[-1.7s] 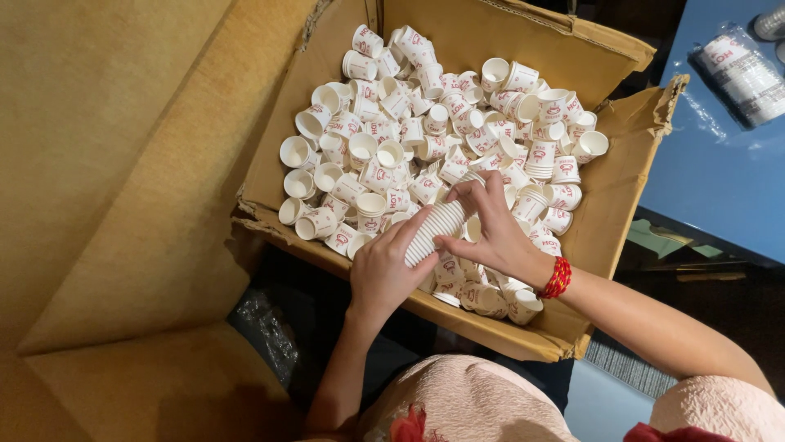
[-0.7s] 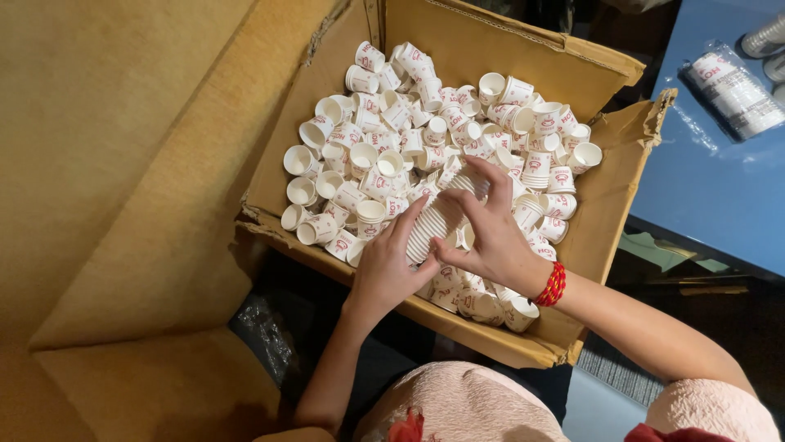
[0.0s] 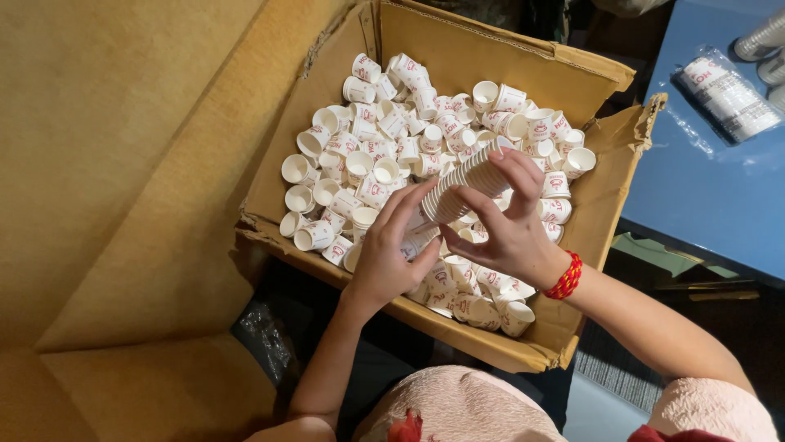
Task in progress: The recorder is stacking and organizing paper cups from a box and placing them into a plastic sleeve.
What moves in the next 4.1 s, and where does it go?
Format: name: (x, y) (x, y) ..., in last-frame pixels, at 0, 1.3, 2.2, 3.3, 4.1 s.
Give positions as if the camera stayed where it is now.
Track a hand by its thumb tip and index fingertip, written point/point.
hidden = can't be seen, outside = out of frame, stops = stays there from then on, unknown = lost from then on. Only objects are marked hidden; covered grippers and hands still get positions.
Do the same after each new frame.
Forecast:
stack of white paper cups: (456, 196) (406, 248) (484, 235) (674, 261) outside
crumpled clear plastic wrapper: (266, 338) (266, 338) (231, 289) (474, 403) hidden
left hand: (433, 240)/(434, 180) (252, 287)/(212, 291) (213, 311)/(223, 313) (498, 368)/(472, 373) (475, 409)/(457, 381)
right hand: (443, 230)/(459, 191) (385, 233)/(382, 197) (471, 200)/(440, 205) (703, 226)/(642, 211) outside

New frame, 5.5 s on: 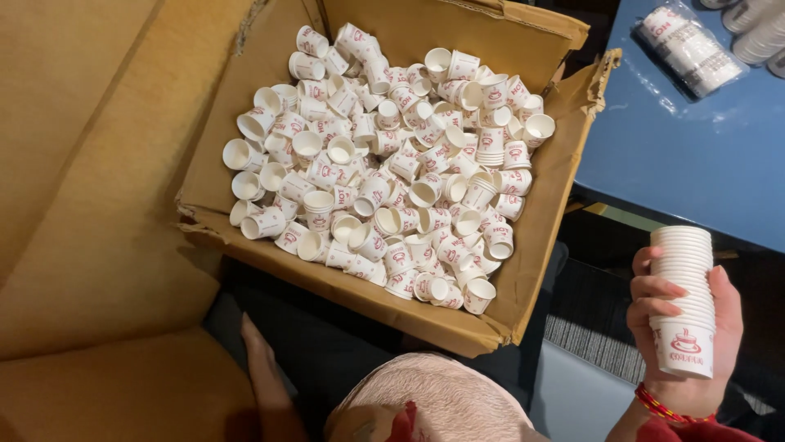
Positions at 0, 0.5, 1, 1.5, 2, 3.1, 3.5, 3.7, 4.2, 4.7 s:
stack of white paper cups: (683, 301) (551, 214) (489, 207) (477, 189) (416, 192) (335, 213) (341, 214) (350, 215) (357, 204) (356, 202)
left hand: (239, 304)/(252, 295) (250, 151)/(242, 137) (326, 165)/(325, 141) (367, 200)/(380, 168) (430, 215)/(404, 170) (354, 202)/(312, 161) (360, 202)/(320, 162) (369, 206)/(335, 163) (381, 202)/(343, 155) (378, 203)/(339, 160)
right hand: (721, 266)/(665, 241) (563, 174)/(521, 165) (477, 171)/(454, 166) (466, 153)/(443, 145) (414, 167)/(437, 126) (457, 73)/(473, 53) (427, 91)/(440, 97) (411, 150)/(414, 125) (467, 213)/(443, 182) (508, 274)/(532, 232)

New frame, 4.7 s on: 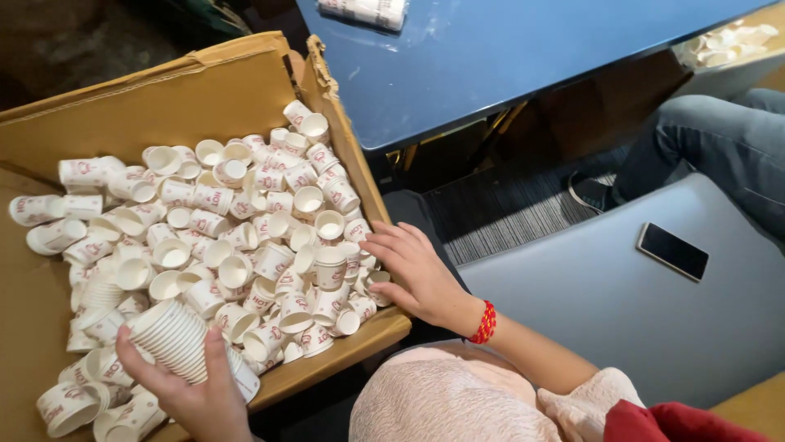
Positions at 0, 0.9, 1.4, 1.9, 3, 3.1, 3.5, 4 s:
stack of white paper cups: (190, 351) (194, 352) (183, 356) (190, 372) (171, 342) (197, 338) (218, 333) (214, 337)
left hand: (215, 331)/(133, 332) (217, 338)/(129, 336) (214, 336)/(122, 333) (224, 349)/(137, 345) (198, 322)/(120, 301) (213, 324)/(155, 294) (242, 324)/(194, 287) (241, 327)/(192, 289)
right hand: (372, 290)/(361, 243) (570, 275)/(591, 263) (614, 276)/(624, 269) (546, 256)/(550, 280) (537, 248)/(531, 239) (547, 239)/(550, 237) (505, 258)/(508, 251) (550, 269)/(551, 246)

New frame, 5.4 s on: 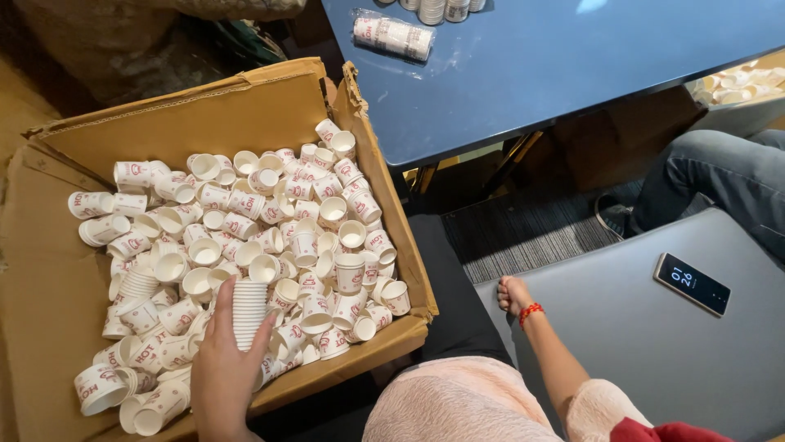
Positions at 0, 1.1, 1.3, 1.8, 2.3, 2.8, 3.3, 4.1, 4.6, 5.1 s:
right hand: (505, 275)/(510, 278) (530, 267)/(539, 272) (539, 257)/(549, 260) (538, 273)/(547, 281) (542, 273)/(540, 271) (541, 278)/(539, 271) (541, 276)/(536, 269) (540, 273)/(535, 270) (542, 269)/(538, 271) (496, 251)/(496, 243)

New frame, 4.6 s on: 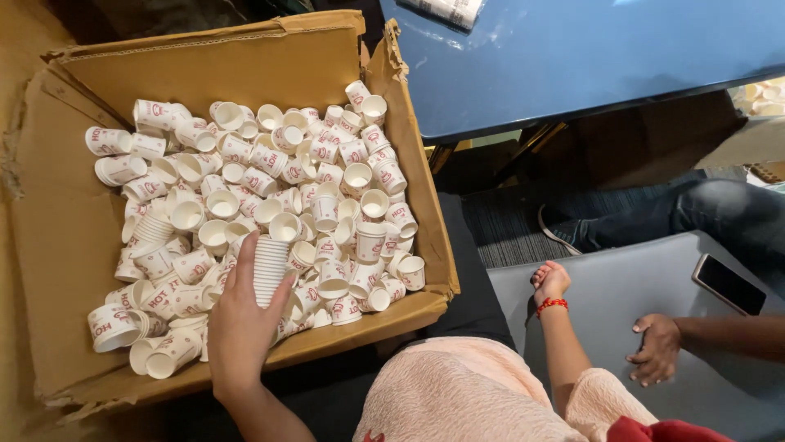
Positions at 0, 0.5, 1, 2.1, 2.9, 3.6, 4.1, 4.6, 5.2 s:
stack of white paper cups: (266, 280) (254, 275) (214, 281) (288, 319) (207, 375) (250, 325) (255, 320) (275, 312) (290, 301)
clear printed plastic sleeve: hidden hidden hidden (251, 230) (281, 241) (304, 283) (295, 271) (314, 252) (315, 238)
left hand: (293, 274)/(250, 232) (283, 273)/(237, 230) (237, 270)/(166, 246) (297, 317)/(240, 248) (192, 383)/(116, 348) (305, 300)/(216, 321) (304, 317)/(204, 362) (315, 312)/(203, 340) (322, 321)/(291, 285)
right hand: (551, 260)/(547, 261) (510, 235)/(511, 228) (454, 212)/(439, 217) (263, 225)/(262, 215) (317, 262)/(302, 261) (322, 315)/(292, 284) (320, 316)/(284, 276) (320, 315)/(296, 266) (339, 310)/(326, 259)

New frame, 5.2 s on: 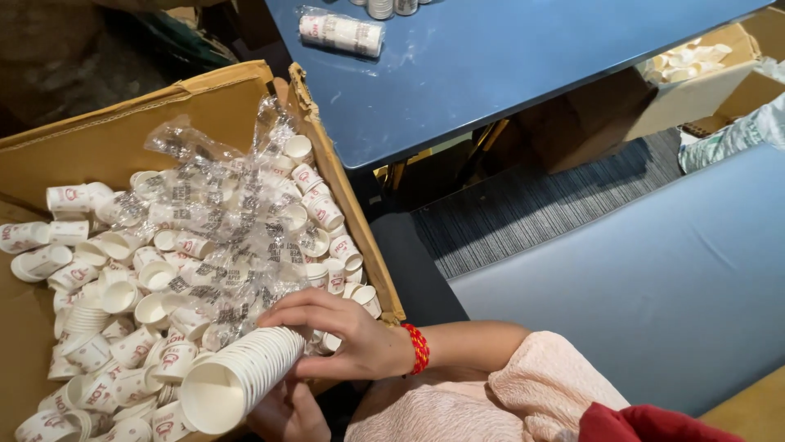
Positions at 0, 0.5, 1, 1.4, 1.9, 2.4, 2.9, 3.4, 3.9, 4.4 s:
stack of white paper cups: (245, 374) (258, 364) (279, 352) (300, 347) (297, 353) (300, 365) (319, 361) (337, 354) (324, 342) (304, 352)
clear printed plastic sleeve: (254, 307) (260, 300) (251, 317) (257, 319) (254, 324) (255, 328) (257, 328) (274, 313) (247, 302) (226, 307)
right hand: (293, 374)/(269, 326) (301, 360)/(278, 314) (310, 359)/(280, 316) (318, 398)/(279, 311) (299, 386)/(278, 323) (314, 384)/(283, 342) (340, 362)/(293, 338) (364, 357)/(324, 334) (361, 353)/(307, 327) (333, 374)/(293, 313)

